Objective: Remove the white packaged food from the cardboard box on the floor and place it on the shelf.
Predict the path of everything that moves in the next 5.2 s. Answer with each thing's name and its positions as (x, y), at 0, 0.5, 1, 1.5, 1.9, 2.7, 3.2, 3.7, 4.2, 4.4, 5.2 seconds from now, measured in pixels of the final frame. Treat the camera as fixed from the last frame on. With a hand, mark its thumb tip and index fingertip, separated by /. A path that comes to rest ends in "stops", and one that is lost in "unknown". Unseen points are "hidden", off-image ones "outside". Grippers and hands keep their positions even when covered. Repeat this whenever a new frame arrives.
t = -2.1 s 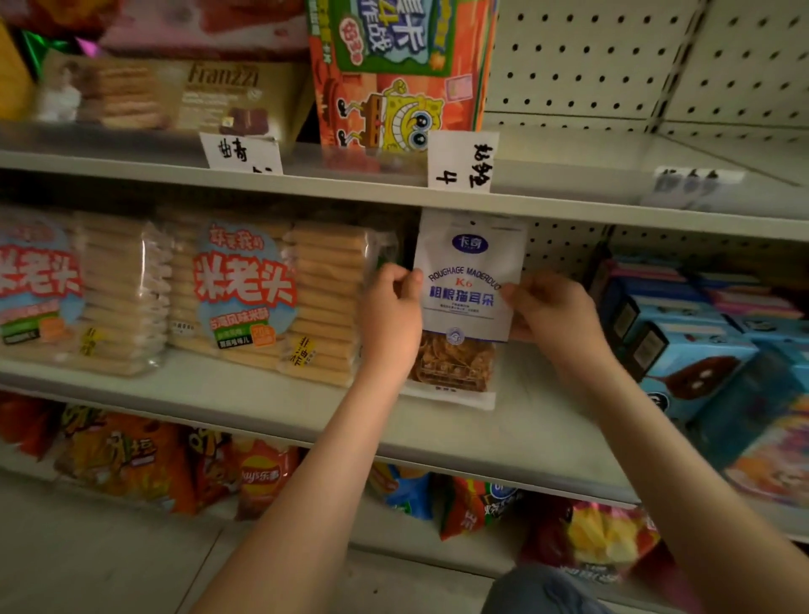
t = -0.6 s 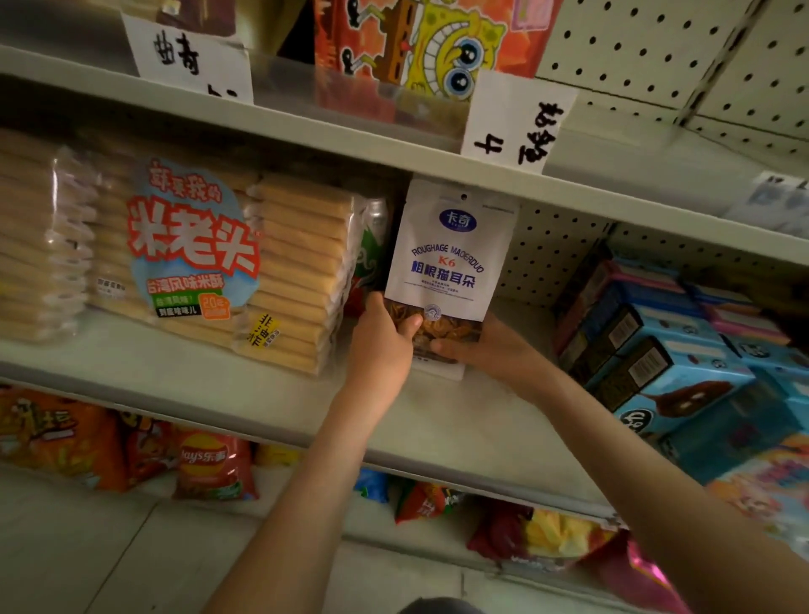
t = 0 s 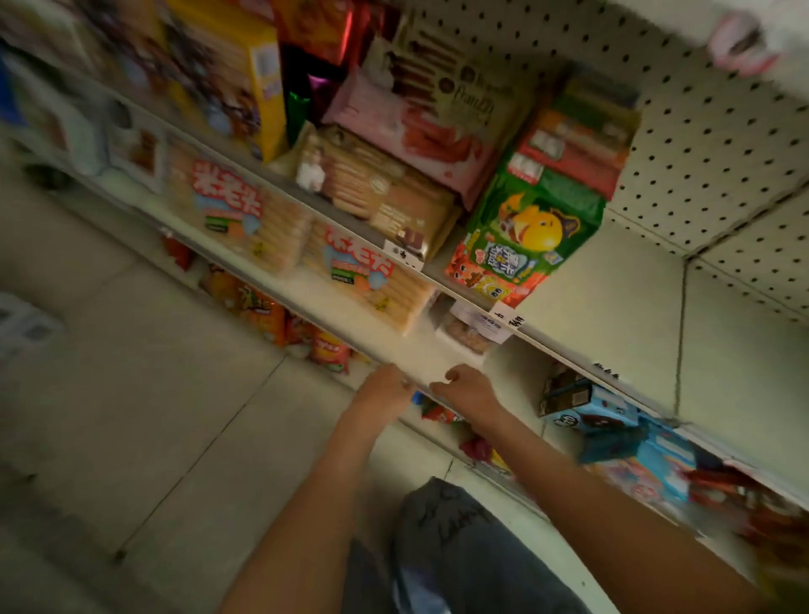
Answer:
left hand: (411, 380)/(401, 381) (167, 405)/(177, 422) outside outside outside outside outside outside outside outside outside
right hand: (433, 380)/(445, 376) (147, 368)/(172, 357) outside outside outside outside outside outside outside outside outside

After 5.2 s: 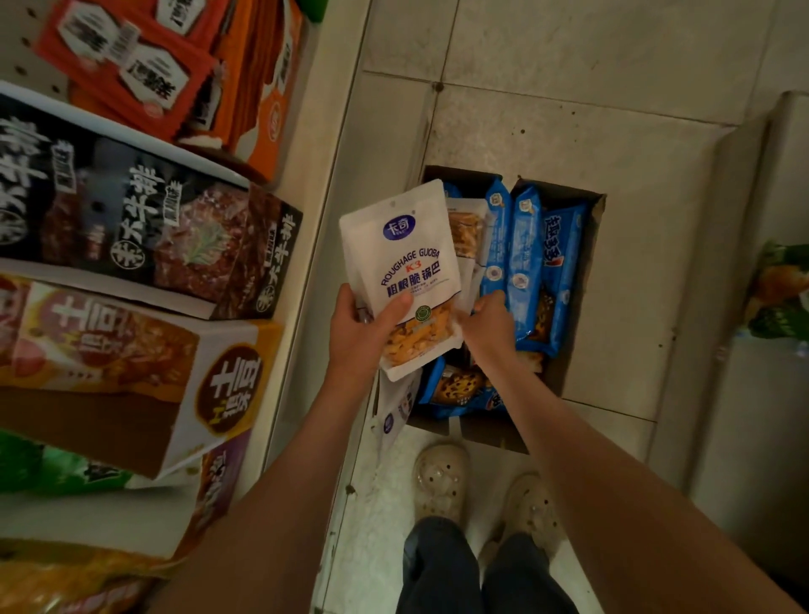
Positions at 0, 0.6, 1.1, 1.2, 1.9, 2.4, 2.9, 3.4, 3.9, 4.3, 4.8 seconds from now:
white K3 guoba snack pouch: (407, 276) (414, 292) (669, 558) hidden hidden hidden hidden hidden hidden hidden outside
white K3 guoba snack pouch: (465, 253) (479, 304) (706, 553) outside hidden hidden hidden hidden hidden hidden outside
left hand: (408, 299)/(384, 281) (413, 317)/(376, 290) (628, 591)/(506, 434) unknown
right hand: (458, 307)/(473, 307) (501, 288)/(496, 294) outside/(780, 506) outside unknown

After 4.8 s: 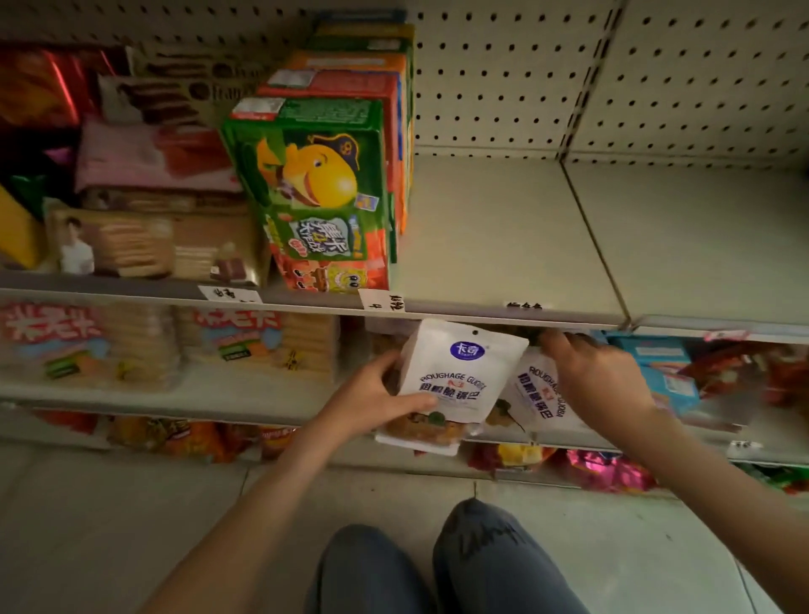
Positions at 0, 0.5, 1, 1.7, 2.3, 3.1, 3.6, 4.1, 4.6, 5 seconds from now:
white K3 guoba snack pouch: (449, 386) (445, 366) (445, 356) (441, 336) (453, 326) (484, 334) (492, 306) (496, 295) stops
white K3 guoba snack pouch: (536, 395) (527, 375) (512, 366) (502, 349) (510, 292) (475, 249) stops
left hand: (440, 400)/(425, 357) (437, 368)/(441, 346) (431, 359)/(441, 342) (435, 350)/(430, 322) (455, 339)/(437, 322) (463, 338)/(456, 320) (470, 316)/(462, 304) (488, 308)/(457, 264) (481, 304)/(457, 262) (490, 306)/(452, 258)
right hand: (584, 378)/(558, 343) (543, 327)/(531, 306) (510, 305)/(508, 292) (489, 275)/(486, 278) (503, 241)/(501, 240) (494, 280)/(492, 280) (497, 251)/(495, 249) (509, 233)/(516, 250) (510, 226)/(514, 241) (496, 243)/(507, 232)

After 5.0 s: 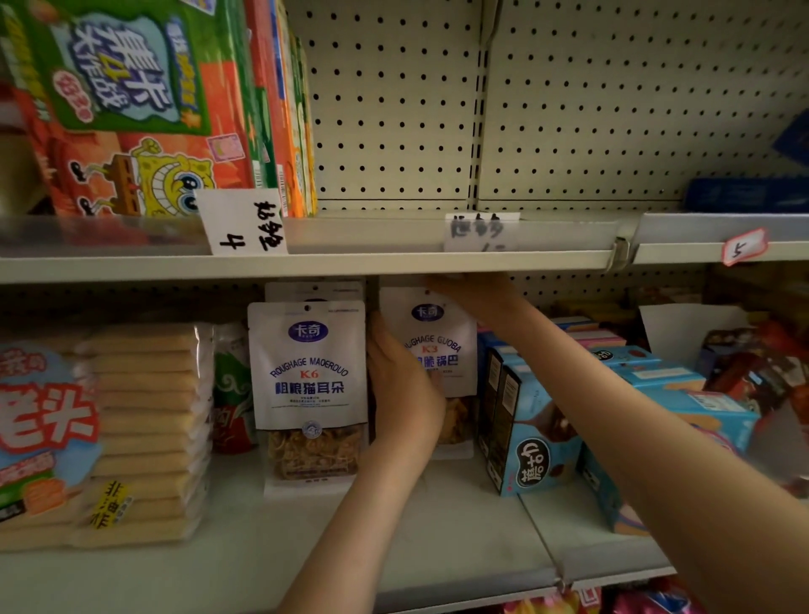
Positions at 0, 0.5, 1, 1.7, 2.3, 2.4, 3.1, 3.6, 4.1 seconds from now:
white K3 guoba snack pouch: (436, 365) (421, 397) (421, 397) (421, 397) (421, 397) (421, 397) hidden hidden hidden
left hand: (434, 370)/(374, 307) (410, 346)/(403, 307) (314, 453)/(310, 428) outside unknown
right hand: (423, 276)/(433, 268) (414, 319)/(407, 300) (297, 435)/(298, 415) outside unknown

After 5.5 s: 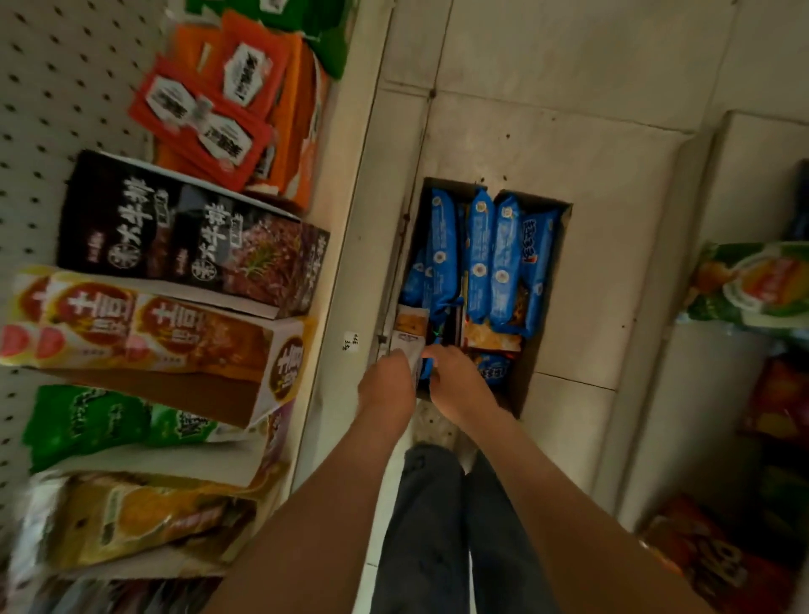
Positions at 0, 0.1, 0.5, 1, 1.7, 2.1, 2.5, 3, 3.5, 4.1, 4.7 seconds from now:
white K3 guoba snack pouch: (407, 339) (414, 337) (524, 379) hidden hidden hidden hidden outside outside outside outside
left hand: (399, 368)/(398, 365) (411, 361)/(407, 358) (512, 439)/(510, 395) unknown
right hand: (438, 371)/(422, 350) (442, 377)/(423, 342) (506, 428)/(496, 386) unknown

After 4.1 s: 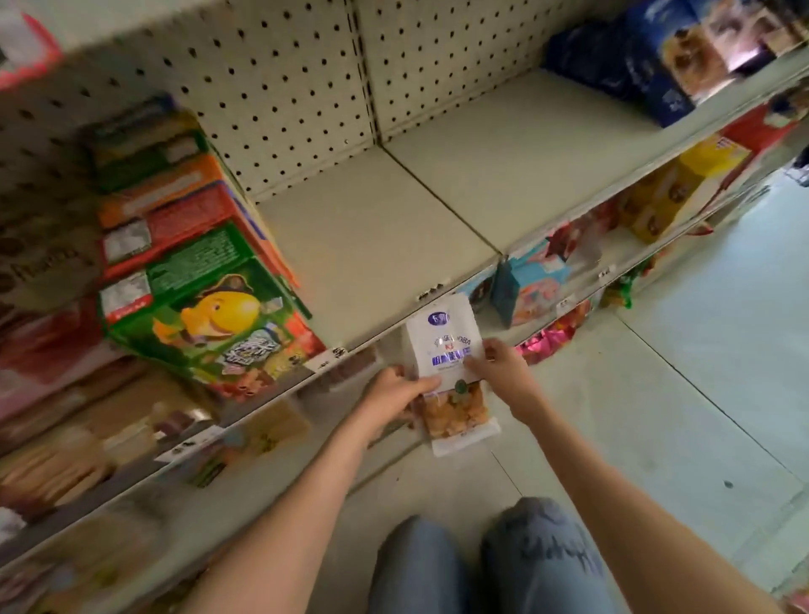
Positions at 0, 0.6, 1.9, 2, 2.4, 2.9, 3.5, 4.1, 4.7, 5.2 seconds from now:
white K3 guoba snack pouch: (451, 373) (438, 343) (406, 307) (405, 306) (404, 310) (407, 313) (412, 329) stops
left hand: (440, 382)/(431, 378) (424, 339)/(409, 331) (418, 325)/(373, 308) (415, 324)/(373, 306) (408, 329)/(373, 314) (411, 337)/(377, 324) (462, 338)/(451, 304) (465, 308)/(462, 292) (467, 354)/(478, 356) (386, 512)/(405, 529)
right hand: (466, 357)/(471, 349) (441, 317)/(447, 297) (411, 333)/(426, 290) (409, 333)/(426, 291) (412, 328)/(421, 298) (423, 322)/(423, 310) (483, 304)/(485, 290) (459, 307)/(491, 284) (467, 355)/(465, 352) (396, 500)/(394, 532)

